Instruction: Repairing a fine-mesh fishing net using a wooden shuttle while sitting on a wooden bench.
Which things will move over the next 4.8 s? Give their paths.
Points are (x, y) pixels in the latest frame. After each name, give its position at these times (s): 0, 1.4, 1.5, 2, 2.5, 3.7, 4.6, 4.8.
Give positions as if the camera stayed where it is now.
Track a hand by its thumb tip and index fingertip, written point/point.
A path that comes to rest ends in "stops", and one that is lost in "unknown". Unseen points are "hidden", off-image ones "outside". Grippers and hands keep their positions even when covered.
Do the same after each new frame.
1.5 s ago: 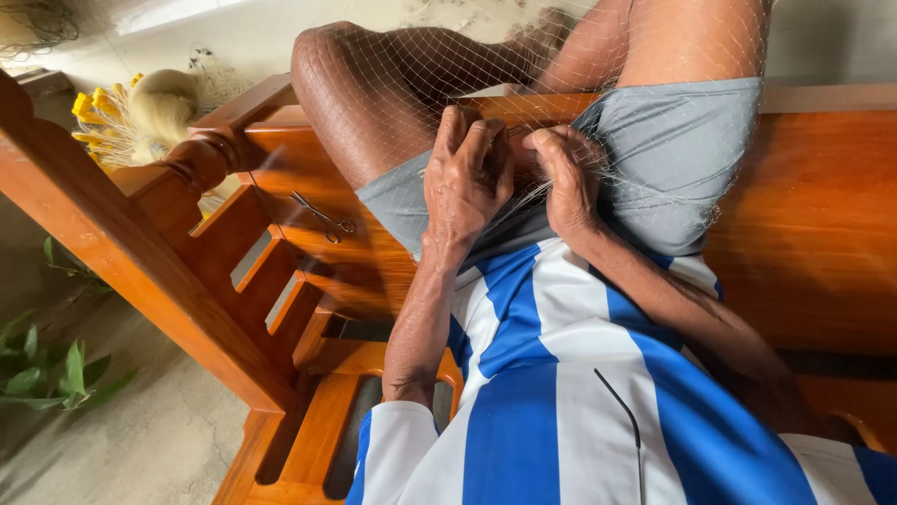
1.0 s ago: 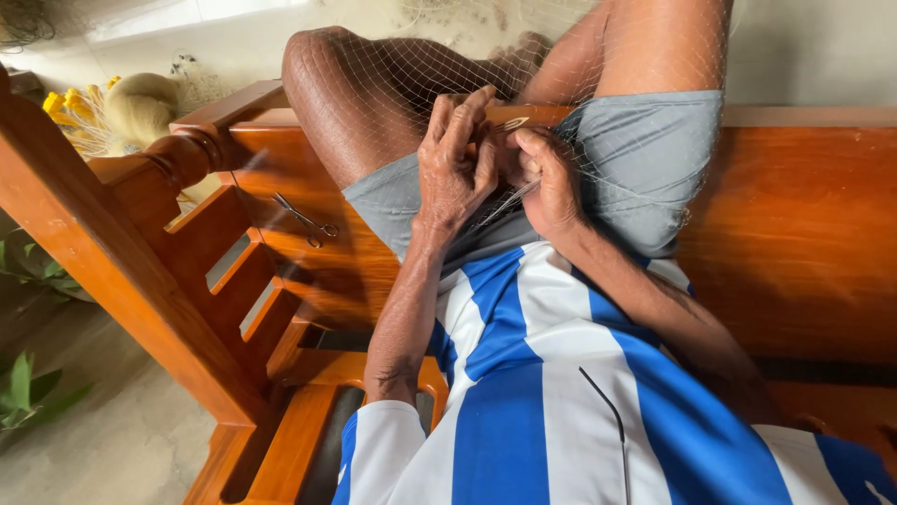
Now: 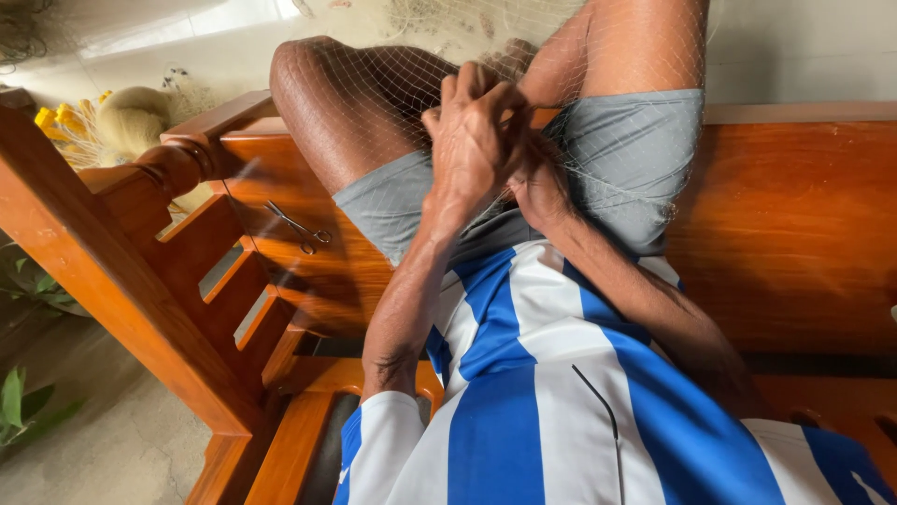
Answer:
fine-mesh fishing net: (512, 84) (503, 120) (502, 120) (493, 126) (498, 126) (492, 128) (504, 119) (503, 113)
wooden netting shuttle: hidden (380, 67) (369, 81) (463, 230) hidden hidden hidden hidden
left hand: (529, 112)/(518, 114) (394, 75)/(370, 98) (387, 93)/(358, 118) (488, 241)/(501, 244) (414, 200)/(416, 200) (437, 191)/(437, 184) (450, 219)/(448, 213) (430, 199)/(431, 194)
right hand: (514, 144)/(512, 145) (513, 135)/(502, 150) (514, 134)/(502, 151) (511, 142)/(502, 148) (525, 143)/(518, 139) (496, 138)/(497, 136) (517, 142)/(488, 120) (529, 157)/(493, 117)

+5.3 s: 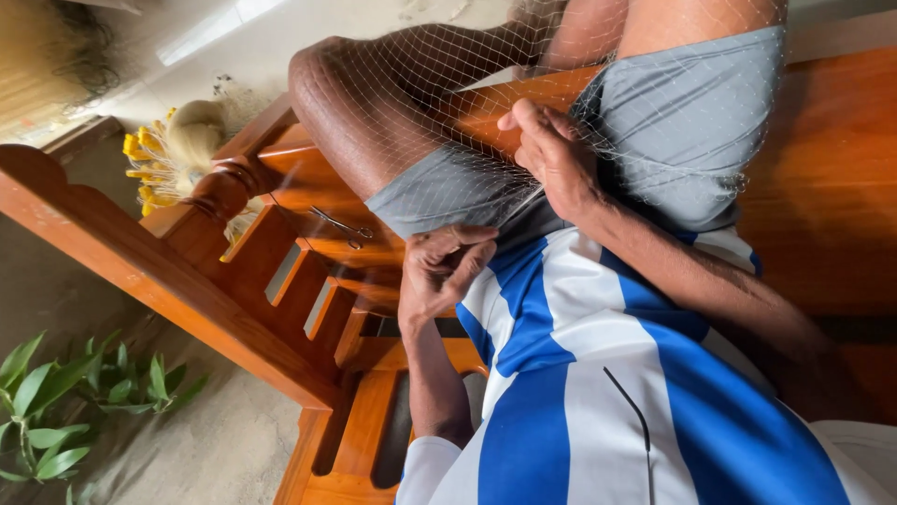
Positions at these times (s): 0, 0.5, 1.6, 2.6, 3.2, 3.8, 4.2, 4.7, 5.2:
fine-mesh fishing net: (512, 105) (498, 130) (522, 115) (506, 104) (478, 117) (497, 109) (490, 138) (480, 134) (465, 118)
wooden netting shuttle: hidden hidden hidden hidden hidden hidden hidden (542, 238) (737, 195)
left hand: (496, 240)/(499, 232) (493, 251)/(492, 242) (495, 228)/(469, 206) (503, 259)/(479, 236) (481, 272)/(459, 236) (475, 247)/(451, 223) (452, 274)/(454, 221) (520, 323)/(516, 234) (504, 200)/(514, 177)
right hand: (523, 103)/(502, 125) (527, 111)/(528, 133) (549, 158)/(522, 144) (715, 176)/(791, 102) (658, 146)/(676, 111) (746, 118)/(721, 163) (587, 244)/(594, 227) (539, 264)/(541, 275) (685, 191)/(631, 205)

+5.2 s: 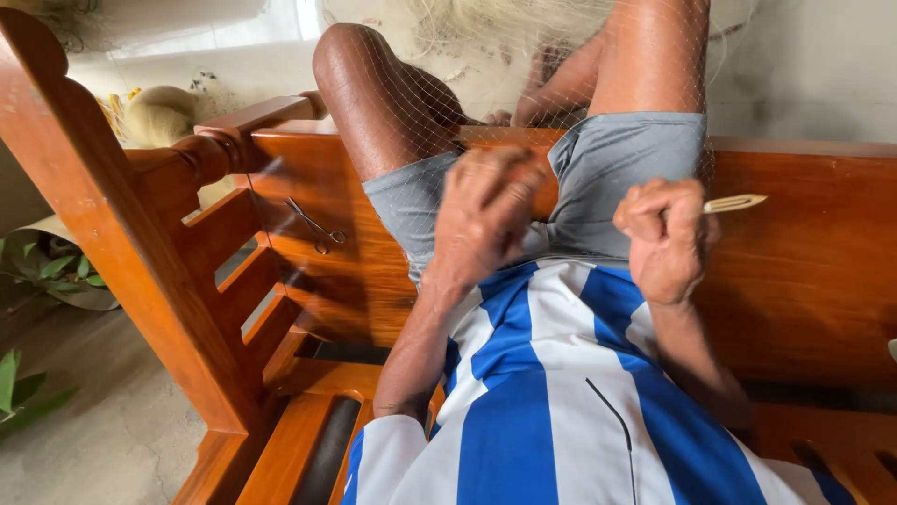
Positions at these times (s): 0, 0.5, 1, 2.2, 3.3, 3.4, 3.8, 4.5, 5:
fine-mesh fishing net: (512, 119) (508, 129) (508, 129) (515, 129) (502, 92) stops
wooden netting shuttle: (722, 205) (728, 166) (808, 112) (622, 181) hidden hidden hidden (872, 94) (816, 109)
small metal scissors: (317, 226) (317, 226) (303, 213) (568, 228) (558, 133) (563, 135) (567, 138) (554, 124) (555, 119)
left hand: (532, 193)/(548, 171) (322, 234)/(320, 265) (300, 202)/(316, 231) (566, 242)/(579, 207) (555, 177)/(569, 141) (558, 181)/(572, 144) (557, 181)/(577, 143) (548, 164)/(567, 133) (545, 160)/(563, 131)
right hand: (685, 198)/(635, 212) (773, 168)/(730, 144) (760, 122)/(713, 150) (591, 192)/(571, 187) unknown

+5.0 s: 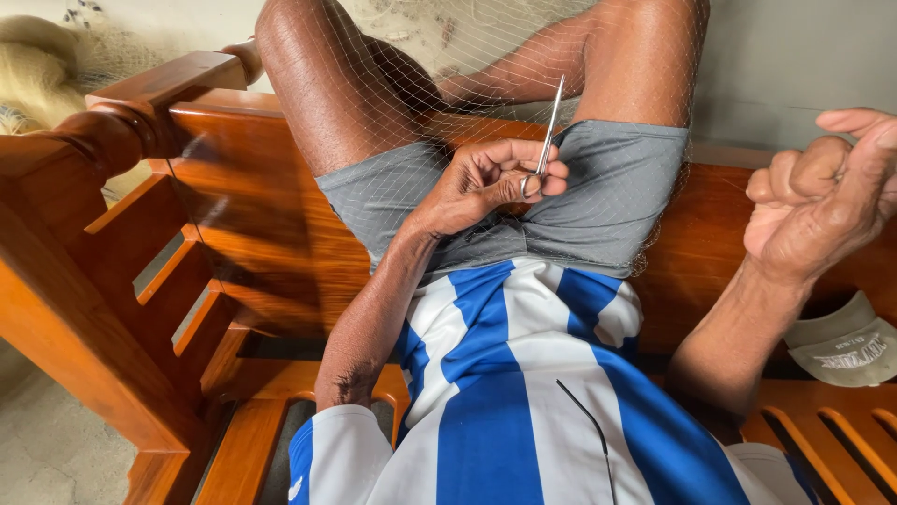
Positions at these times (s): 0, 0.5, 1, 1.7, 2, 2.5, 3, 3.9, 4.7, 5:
fine-mesh fishing net: (491, 98) (491, 98) (491, 98) (541, 160) (515, 171) (517, 170) (517, 174) (528, 170) (513, 161) (515, 153)
wooden netting shuttle: (799, 164) (754, 165) (595, 235) (545, 268) (519, 284) hidden hidden hidden (445, 281) hidden
small metal scissors: (547, 140) (280, 192) (301, 235) (294, 234) stops
left hand: (535, 185)/(555, 154) (322, 215)/(295, 201) (319, 240)/(315, 249) (421, 239)/(469, 239) (542, 294)/(540, 261) (498, 275)/(496, 264) (499, 268)/(500, 260) (507, 240)/(510, 234) (458, 275)/(458, 262) (379, 171)/(330, 147)
right hand: outside/(832, 134) (698, 170)/(684, 165) (590, 254)/(560, 243) (532, 289)/(520, 303) (524, 278)/(517, 277) (579, 236)/(582, 230) (576, 232)/(582, 221) (547, 211)/(548, 214) (472, 240)/(474, 243) (483, 254)/(479, 253)

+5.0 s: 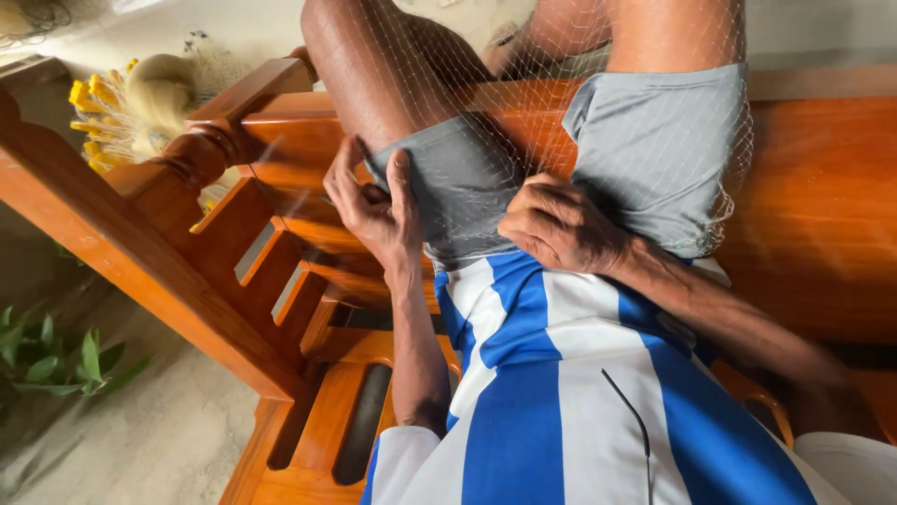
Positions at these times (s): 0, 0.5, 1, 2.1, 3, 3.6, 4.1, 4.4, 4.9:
fine-mesh fishing net: (533, 119) (536, 135) (526, 118) (517, 99) (544, 93) (524, 111) (519, 123) (519, 138) (535, 136)
left hand: (399, 155)/(348, 138) (386, 203)/(390, 216) (391, 178)/(372, 168) (448, 230)/(368, 188) (451, 226)/(366, 180) (458, 214)/(379, 179) (378, 122)/(352, 117) (371, 135)/(375, 140) (377, 152)/(387, 163)
right hand: (503, 232)/(502, 230) (512, 258)/(514, 262) (783, 17)/outside (785, 39)/(773, 35) (732, 198)/(721, 205) (547, 234)/(556, 209) (514, 310)/(503, 306) (513, 335)/(497, 337) (531, 355)/(516, 355)

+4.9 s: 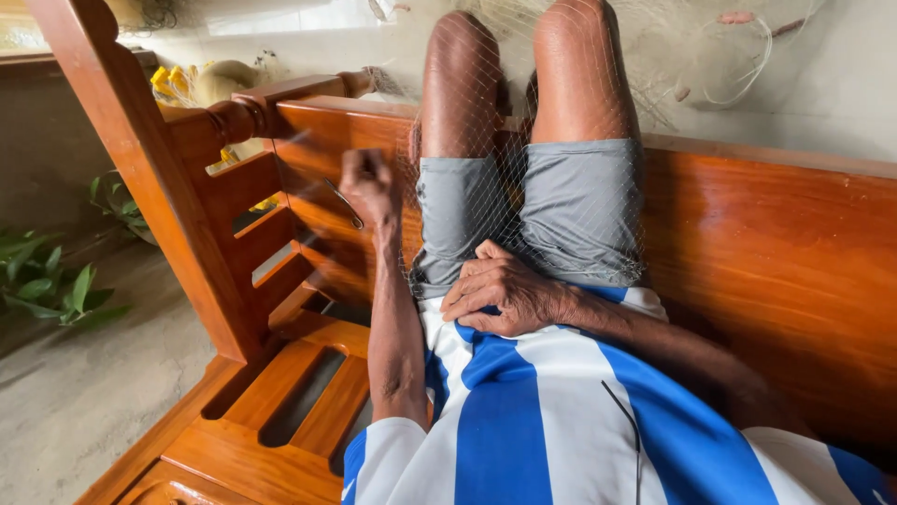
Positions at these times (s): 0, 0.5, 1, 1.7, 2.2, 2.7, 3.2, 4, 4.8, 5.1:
fine-mesh fishing net: (505, 161) (498, 147) (491, 141) (496, 134) (482, 122) (481, 106) (451, 113) (454, 142) (429, 120) (450, 120)
wooden netting shuttle: hidden hidden hidden hidden hidden hidden hidden (449, 243) (436, 201) (395, 228)
left hand: (374, 150)/(381, 162) (436, 178)/(432, 176) (414, 185)/(407, 182) (408, 219)/(406, 219) (333, 213)/(298, 189) (384, 189)/(409, 171) (388, 174)/(444, 162) (485, 263)/(481, 197) (459, 198)/(446, 173) (469, 246)/(455, 221)
right hand: (455, 323)/(443, 324) (459, 280)/(452, 286) (451, 260)/(450, 269) (439, 237)/(439, 246) (434, 226)/(431, 230) (431, 218)/(427, 220) (425, 238)/(421, 236) (490, 228)/(496, 232) unknown

